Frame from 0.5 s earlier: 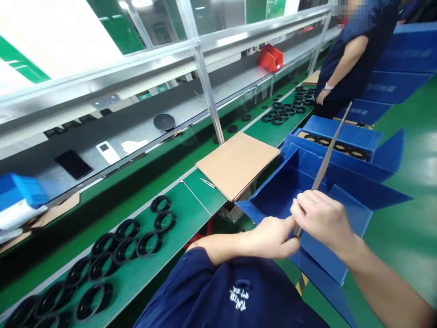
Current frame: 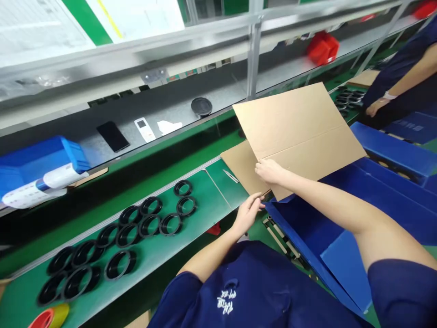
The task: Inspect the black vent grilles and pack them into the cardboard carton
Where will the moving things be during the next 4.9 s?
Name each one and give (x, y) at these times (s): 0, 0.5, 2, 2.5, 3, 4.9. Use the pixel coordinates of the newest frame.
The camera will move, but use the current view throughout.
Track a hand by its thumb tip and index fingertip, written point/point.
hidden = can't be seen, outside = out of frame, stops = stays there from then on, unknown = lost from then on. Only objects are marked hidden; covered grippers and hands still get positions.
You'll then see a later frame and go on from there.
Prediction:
blue corrugated plastic box: (341, 232) (341, 232) outside (400, 257) (392, 284) outside
brown cardboard sheet: (299, 137) (257, 149) stops
small metal cutting tool: (230, 175) (227, 174) outside outside (371, 273) hidden
left hand: (260, 200)/(263, 195) (212, 208)/(213, 211) outside (372, 203)/(356, 195) (346, 273)/(332, 250) outside
right hand: (260, 173)/(260, 176) (226, 176)/(226, 175) outside outside (375, 276)/(370, 276) unknown

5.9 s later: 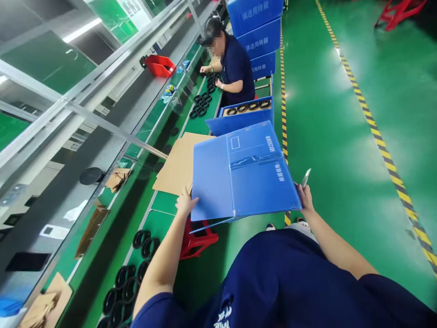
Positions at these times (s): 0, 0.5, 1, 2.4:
blue corrugated plastic box: (246, 171) (250, 163) (256, 158) (243, 172)
small metal cutting tool: (305, 179) (281, 163) (263, 155) (272, 181)
left hand: (204, 190)/(196, 188) (271, 185)/(255, 170) (264, 180)/(250, 172) (247, 202)/(231, 193)
right hand: (297, 183)/(296, 188) (285, 165)/(279, 166) (274, 157)/(263, 156) (276, 181)/(269, 180)

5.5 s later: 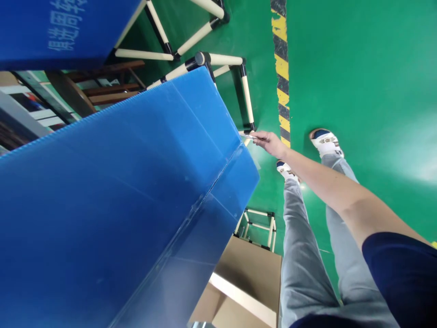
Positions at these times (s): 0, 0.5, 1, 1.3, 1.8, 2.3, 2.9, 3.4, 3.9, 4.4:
small metal cutting tool: (253, 138) (256, 147) (310, 158) hidden hidden hidden outside outside outside hidden
right hand: (250, 143)/(247, 139) (255, 151)/(252, 149) (302, 155)/(302, 152) unknown

